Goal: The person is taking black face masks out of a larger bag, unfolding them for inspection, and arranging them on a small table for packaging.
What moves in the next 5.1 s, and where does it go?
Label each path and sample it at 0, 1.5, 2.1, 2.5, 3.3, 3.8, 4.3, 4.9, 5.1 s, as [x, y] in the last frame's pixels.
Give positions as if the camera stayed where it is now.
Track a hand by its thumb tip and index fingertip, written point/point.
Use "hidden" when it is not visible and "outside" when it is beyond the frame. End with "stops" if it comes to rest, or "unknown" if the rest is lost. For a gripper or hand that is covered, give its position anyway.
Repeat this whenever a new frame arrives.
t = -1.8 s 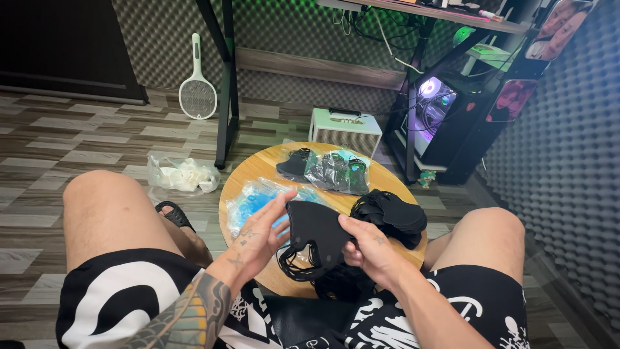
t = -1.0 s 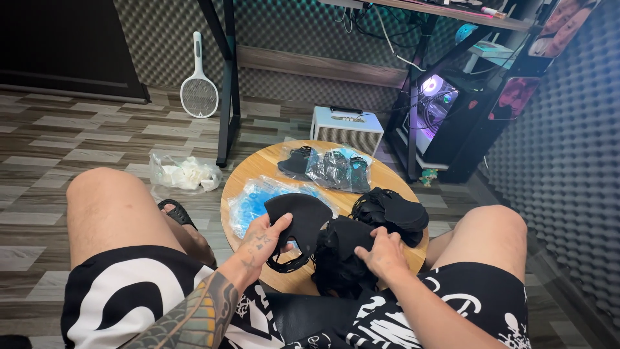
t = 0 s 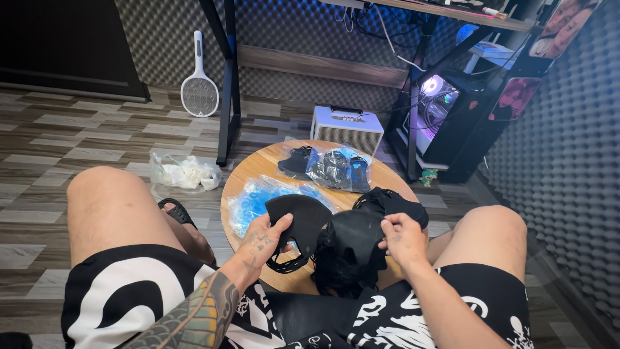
stack of black face masks: [299, 219] [312, 224] [314, 223] [301, 220] [301, 221] [302, 220] [290, 218] [311, 228] [311, 229]
black face mask: [356, 234] [317, 223] [315, 222] hidden hidden hidden hidden hidden hidden
black face mask: hidden hidden hidden [351, 239] [355, 237] [368, 227] [327, 225] [316, 227] [315, 227]
left hand: [293, 215]/[292, 215] [295, 191]/[313, 213] [322, 224]/[318, 228] [305, 218]/[301, 226] [303, 221]/[300, 224] [303, 222]/[299, 222] [313, 222]/[309, 227] [315, 231]/[312, 235] [319, 232]/[314, 237]
right hand: [384, 225]/[384, 222] [342, 212]/[343, 210] [339, 216]/[335, 226] [367, 244]/[378, 237] [381, 235]/[384, 234] [394, 221]/[397, 218] [352, 206]/[350, 202] [336, 216]/[341, 217] [335, 216]/[342, 214]

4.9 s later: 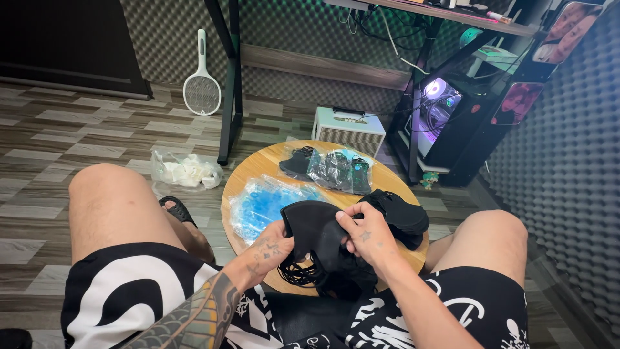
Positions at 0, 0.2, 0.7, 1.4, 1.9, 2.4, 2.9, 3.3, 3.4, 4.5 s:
stack of black face masks: [313, 228] [313, 228] [314, 221] [303, 217] [296, 218] [306, 227] [314, 227] [312, 218] [315, 223] [323, 202]
black face mask: hidden hidden hidden [351, 239] [363, 183] [318, 224] [321, 224] [312, 218] hidden hidden
left hand: [317, 231]/[314, 235] [321, 232]/[316, 237] [317, 213]/[316, 226] [300, 212]/[295, 216] [297, 212]/[293, 220] [315, 226]/[311, 235] [302, 191]/[322, 225] [307, 209]/[314, 223] [308, 213]/[319, 224] [187, 203]/[184, 198]
right hand: [338, 217]/[343, 218] [337, 216]/[344, 215] [344, 211]/[347, 224] [372, 245]/[379, 241] [385, 198]/[380, 197] [343, 214]/[343, 212] [347, 215]/[347, 214] [339, 205]/[333, 216] [329, 214]/[319, 221] [332, 185]/[338, 198]

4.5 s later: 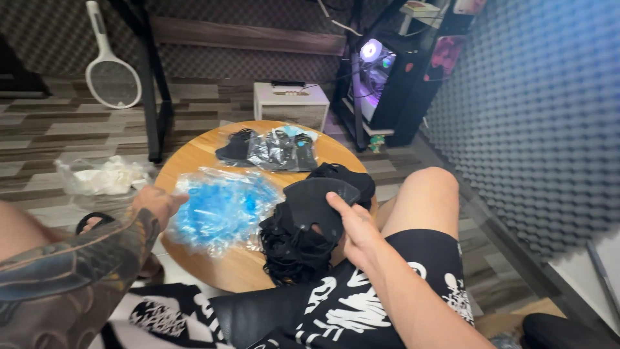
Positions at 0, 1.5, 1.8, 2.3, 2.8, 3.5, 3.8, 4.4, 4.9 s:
stack of black face masks: [318, 206] [342, 208] [356, 217] [354, 237] [349, 243] [380, 179] [381, 181] [362, 222] [343, 226]
clear plastic bag: [208, 204] [304, 178] [321, 188] [321, 213] [318, 202] [320, 224] [320, 218] [334, 225] [332, 220]
left hand: [181, 208]/[177, 202] [289, 202]/[285, 194] [301, 208]/[289, 197] [308, 195]/[309, 174] [282, 177]/[283, 177] [315, 164]/[314, 170] [318, 157]/[319, 172] [343, 164]/[338, 182] [338, 167]/[333, 179]
right hand: [326, 189]/[333, 201] [349, 194]/[349, 197] [361, 200]/[368, 211] [361, 223]/[377, 238] [355, 232]/[349, 239] [386, 168]/[380, 157] [385, 172]/[375, 158] [344, 216]/[375, 206] [340, 207]/[340, 209]

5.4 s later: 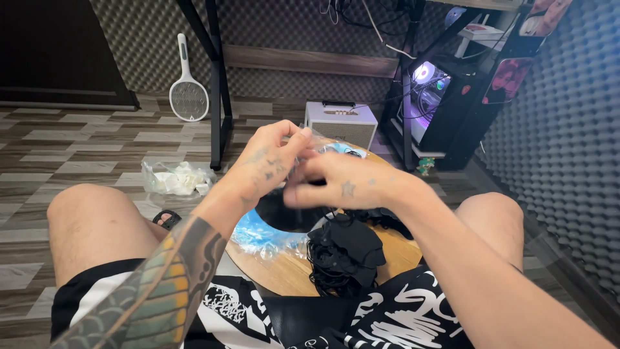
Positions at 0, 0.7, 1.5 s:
stack of black face masks: [293, 207] [311, 234] [358, 170]
clear plastic bag: [295, 194] [315, 221] [358, 170]
left hand: [310, 129]/[313, 147] [297, 226]/[303, 201] [364, 176]/[343, 170]
right hand: [289, 193]/[296, 194] [356, 182]/[338, 196] [385, 171]/[378, 170]

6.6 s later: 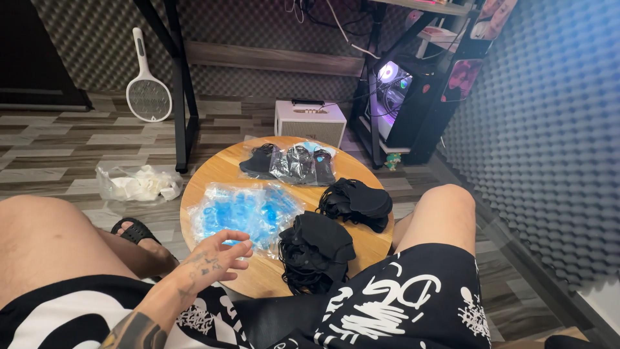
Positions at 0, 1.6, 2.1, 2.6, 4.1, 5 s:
thick bundle of black face masks: hidden hidden hidden [510, 158] [317, 228] [326, 236]
left hand: [251, 240]/[252, 243] [255, 240]/[249, 239] [256, 240]/[250, 239] [342, 126]/[323, 130] [355, 225]/[321, 206] [311, 245]/[297, 230]

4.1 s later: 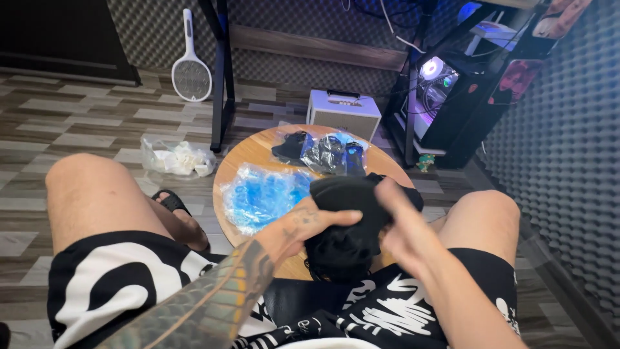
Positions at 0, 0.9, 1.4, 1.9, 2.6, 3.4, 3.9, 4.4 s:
thick bundle of black face masks: [347, 209] [349, 225] [338, 244] stops
black face mask: hidden hidden [345, 217] [352, 217] [314, 214] [295, 213] [300, 214] [304, 215]
left hand: [383, 214]/[348, 194] [332, 233]/[319, 217] [297, 226]/[297, 218] [296, 222]/[303, 224] [320, 200]/[320, 199] [292, 207]/[285, 194] [289, 204]/[292, 199] [291, 202]/[297, 198]
right hand: [373, 179]/[369, 190] [357, 222]/[372, 211] [356, 220]/[376, 202] [377, 214]/[379, 215] [336, 203]/[336, 201] [366, 220]/[376, 210] [381, 215]/[380, 215] [390, 211]/[388, 203]

